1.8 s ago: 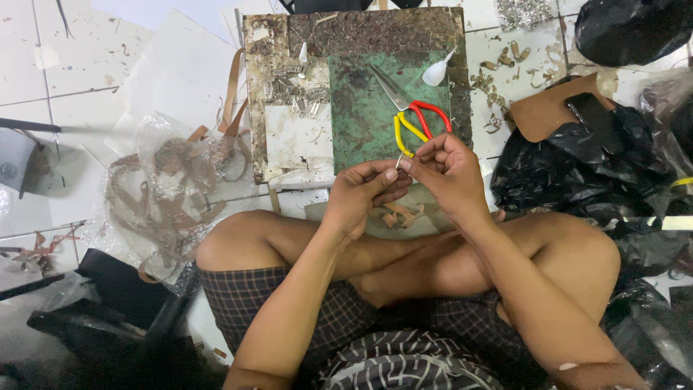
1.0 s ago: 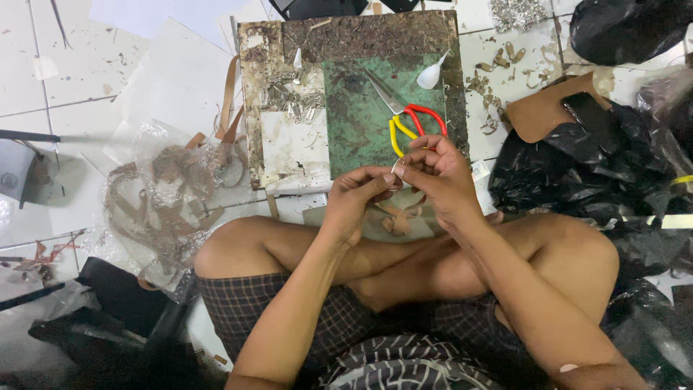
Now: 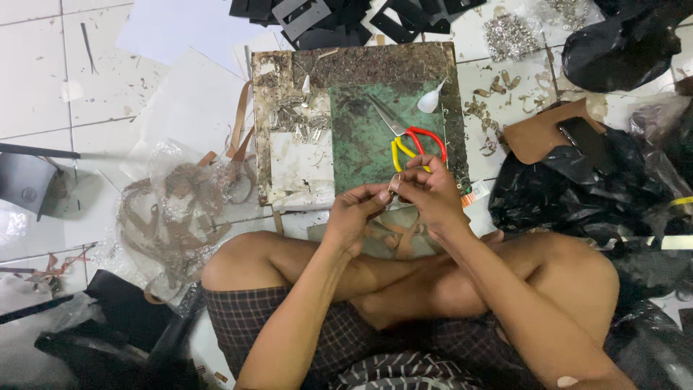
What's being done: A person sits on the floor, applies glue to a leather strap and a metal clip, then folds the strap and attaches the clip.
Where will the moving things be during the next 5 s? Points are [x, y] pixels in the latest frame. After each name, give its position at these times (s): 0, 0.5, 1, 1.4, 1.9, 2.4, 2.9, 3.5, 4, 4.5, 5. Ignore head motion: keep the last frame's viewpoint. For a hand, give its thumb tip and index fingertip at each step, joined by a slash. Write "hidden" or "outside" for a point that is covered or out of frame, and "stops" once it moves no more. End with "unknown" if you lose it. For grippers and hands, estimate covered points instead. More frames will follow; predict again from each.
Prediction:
small metal clip: [392, 185] [390, 184] [387, 186] [383, 180] [389, 192] [391, 200] [394, 203] [395, 196] [394, 200] [396, 202] [396, 195]
left hand: [392, 195]/[391, 188] [386, 195]/[384, 187] [386, 197]/[386, 189] [380, 186]/[383, 182] [388, 195]/[387, 190] [392, 201]/[387, 197] [394, 202]/[390, 191] [395, 192]/[393, 189] stops
right hand: [393, 183]/[410, 164] [390, 183]/[408, 160] [386, 186]/[406, 164] [390, 180]/[401, 154] [399, 197]/[396, 167] [403, 196]/[400, 168] [401, 200]/[405, 173] [405, 192]/[406, 168] [407, 194]/[410, 167] [404, 196]/[415, 176] [405, 191]/[420, 173]

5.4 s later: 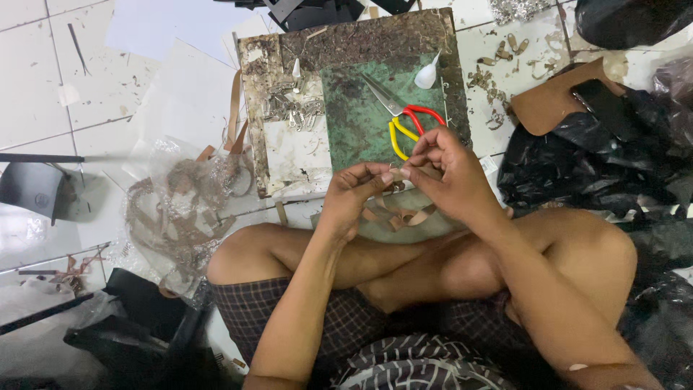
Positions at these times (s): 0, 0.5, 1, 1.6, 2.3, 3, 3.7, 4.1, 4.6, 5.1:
small white glue bottle: [427, 76] [427, 76] [427, 76] [427, 76] [422, 75] [417, 174] [412, 173] [412, 175] [412, 175] [414, 181]
tan leather strap: [401, 218] [400, 218] [401, 216] [391, 213] [360, 209] stops
small metal clip: [395, 177] [394, 178] [394, 180] [388, 176] [367, 162] [356, 157] [366, 161] stops
left hand: [391, 174]/[391, 170] [394, 180]/[389, 162] [395, 183]/[389, 159] [389, 172]/[394, 158] [362, 172]/[357, 179] [356, 166]/[357, 168] [362, 171]/[365, 171] [360, 168]/[363, 170] stops
right hand: [407, 171]/[415, 150] [403, 175]/[416, 148] [403, 177]/[414, 152] [402, 179]/[414, 156] [413, 89]/[424, 76] [415, 182]/[419, 168] [414, 181]/[415, 167] [414, 182]/[413, 168] [415, 182]/[417, 169] [417, 189]/[417, 174]

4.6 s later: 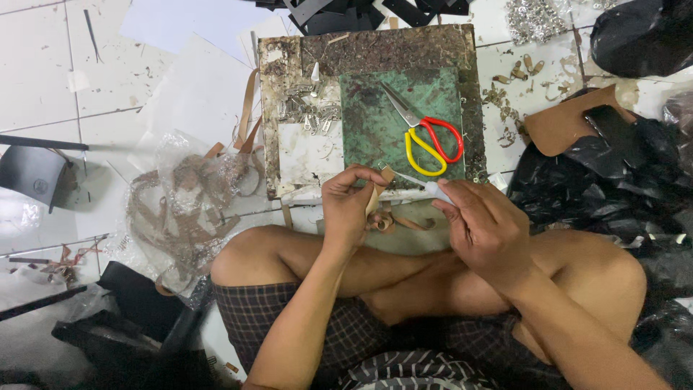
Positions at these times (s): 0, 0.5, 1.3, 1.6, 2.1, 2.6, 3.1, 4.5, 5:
small white glue bottle: [437, 191] [439, 196] [446, 194] [469, 146] [440, 105] stops
tan leather strap: [379, 219] [379, 220] [379, 219] [381, 220] [380, 222] [390, 219] [398, 216] [425, 265] [441, 342]
small metal clip: [384, 172] [381, 170] [379, 169] [381, 169] [377, 168] [388, 179] [393, 189] [420, 242] [440, 344]
left hand: [377, 179]/[384, 181] [371, 178]/[379, 180] [374, 179]/[380, 181] [376, 178]/[382, 180] [373, 170]/[355, 162] [383, 178]/[369, 174] [384, 188]/[368, 175] [425, 247]/[393, 226] [433, 333]/[425, 302]
right hand: [437, 197]/[440, 184] [439, 204]/[440, 190] [442, 199]/[444, 187] [465, 149]/[470, 135] [431, 114]/[444, 97] [396, 192]/[405, 174] [407, 187]/[406, 176] [426, 256]/[429, 239] [457, 384]/[450, 384]

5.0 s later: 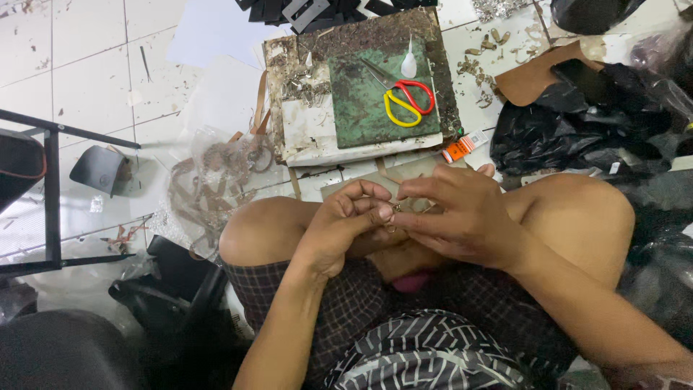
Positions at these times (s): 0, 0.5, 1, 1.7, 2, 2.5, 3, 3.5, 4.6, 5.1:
scissors with red and yellow handles: [393, 87] [393, 87] [392, 91] [391, 176] [392, 173] [392, 171] [395, 166] [389, 113] stops
tan leather strap: [394, 208] [403, 173] [391, 169] [374, 162] [374, 160] [375, 162] [371, 158] [380, 156] stops
small metal clip: [393, 209] [347, 153] [350, 133] [337, 129] [347, 130] [358, 132] [353, 129] [361, 128] [373, 135] [397, 130]
left hand: [392, 211]/[389, 197] [352, 161]/[335, 141] [355, 137]/[341, 124] [339, 131]/[324, 122] [348, 132]/[330, 123] [358, 135]/[340, 129] [357, 131]/[341, 127] [365, 132]/[359, 123] [376, 140]/[371, 129] [385, 155]/[370, 107]
right hand: [398, 219]/[393, 221] [394, 150]/[395, 117] [411, 114]/[397, 97] [384, 186]/[385, 190] [381, 179]/[381, 182] [380, 174]/[380, 175] [384, 171]/[384, 172] [375, 126]/[373, 101] [381, 132]/[388, 120] [406, 125]/[402, 117]

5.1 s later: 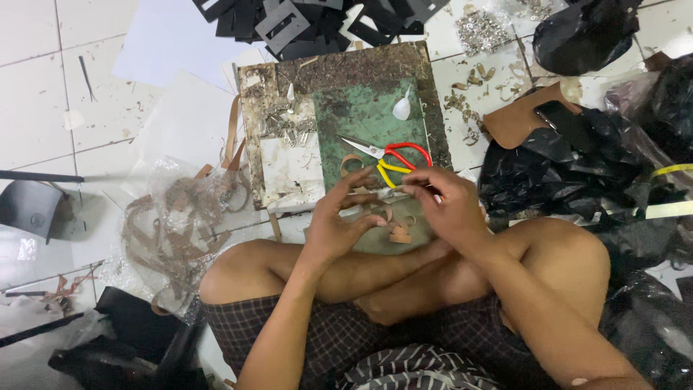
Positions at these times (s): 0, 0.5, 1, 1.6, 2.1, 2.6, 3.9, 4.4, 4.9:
small metal clip: hidden hidden hidden hidden hidden hidden [402, 226] [390, 242] [409, 197]
left hand: [388, 222]/[371, 169] [220, 212]/[229, 215] [193, 227]/[219, 237] [274, 133]/[275, 142] [291, 109]/[295, 98] [295, 101]/[299, 110] [397, 229]/[401, 230] [386, 251]/[385, 256] [400, 206]/[399, 205]
right hand: [407, 185]/[405, 177] [540, 94]/[546, 79] [510, 160]/[508, 150] [485, 171]/[483, 165] [480, 177]/[481, 171] [460, 160]/[455, 152] [408, 229]/[412, 230] [438, 202]/[433, 202] [419, 202]/[411, 176]

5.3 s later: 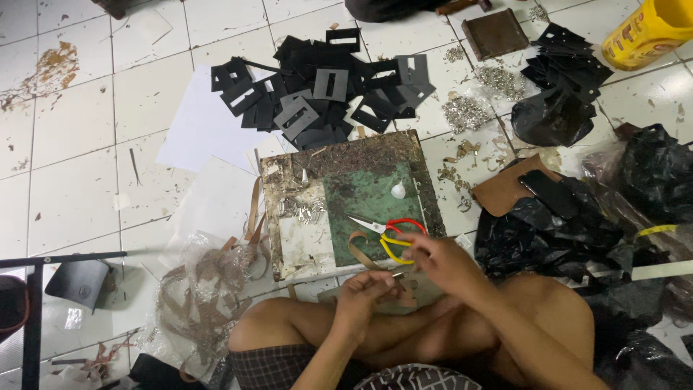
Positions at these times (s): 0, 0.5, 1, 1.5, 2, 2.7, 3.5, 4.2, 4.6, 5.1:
small white glue bottle: [398, 191] [398, 191] [398, 191] [398, 210] [384, 244] [382, 243] [382, 243] [400, 226] [386, 193] [383, 195]
small metal clip: [397, 275] [381, 266] [365, 248] [350, 243] [354, 240] [358, 242] [361, 242] [355, 240] [319, 240] [307, 240]
left hand: [391, 281]/[392, 278] [375, 266]/[379, 265] [365, 259]/[367, 257] [352, 253]/[353, 249] [355, 250]/[356, 246] [356, 252]/[357, 247] [356, 250]/[359, 246] [351, 248]/[355, 245] [316, 249]/[320, 245] [304, 250]/[309, 246]
right hand: [405, 252]/[395, 238] [377, 262]/[371, 259] [411, 207]/[420, 188] [389, 214]/[392, 202] [383, 249]/[379, 237] [386, 248]/[380, 240] [390, 247]/[383, 239] [398, 228]/[399, 217] [382, 200]/[385, 189] [357, 244]/[361, 232]

